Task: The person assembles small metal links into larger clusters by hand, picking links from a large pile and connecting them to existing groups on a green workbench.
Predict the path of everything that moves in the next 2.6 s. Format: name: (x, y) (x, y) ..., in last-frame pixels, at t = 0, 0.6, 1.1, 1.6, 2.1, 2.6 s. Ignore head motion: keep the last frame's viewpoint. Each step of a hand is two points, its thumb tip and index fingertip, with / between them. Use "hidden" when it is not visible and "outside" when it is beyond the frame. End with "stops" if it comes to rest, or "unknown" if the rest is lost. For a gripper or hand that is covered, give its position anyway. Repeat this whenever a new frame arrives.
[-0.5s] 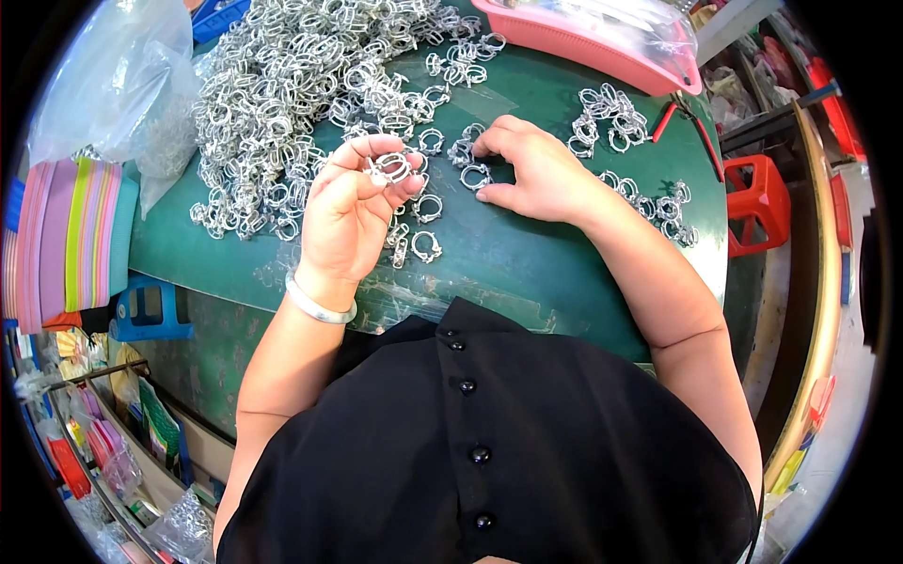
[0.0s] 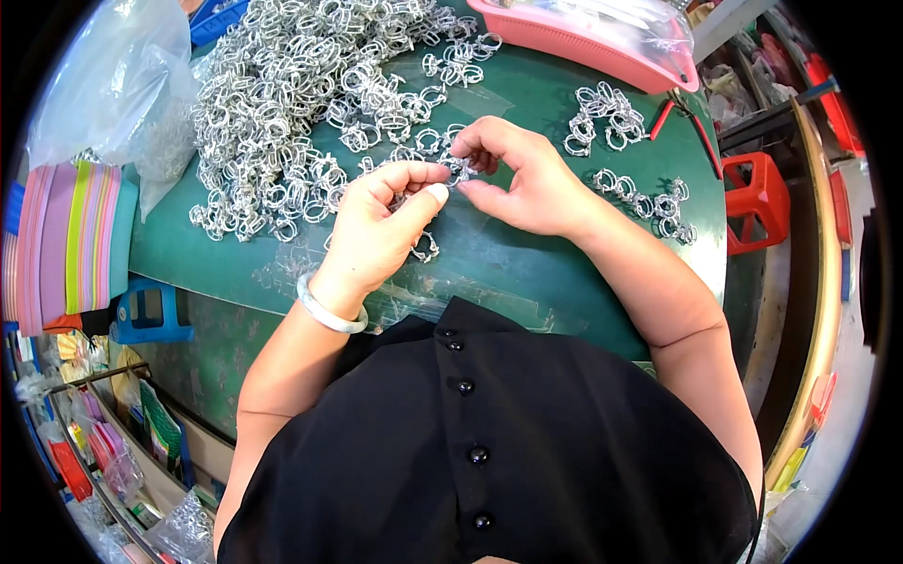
small cluster of silver metal links: (405, 193) (407, 195) (423, 205) (419, 205) (412, 206) (410, 204)
silver metal ring link: (459, 169) (451, 167) (444, 162) (447, 164) (440, 164) (438, 165)
left hand: (440, 190)/(446, 178) (444, 184)/(445, 182) (426, 167)/(440, 165) (416, 162)/(437, 162) (410, 163)/(433, 157) (401, 157)/(432, 154)
right hand: (468, 186)/(461, 154) (459, 194)/(448, 142) (455, 189)/(446, 145) (456, 183)/(452, 146) (464, 169)/(446, 147) (463, 171)/(445, 143)

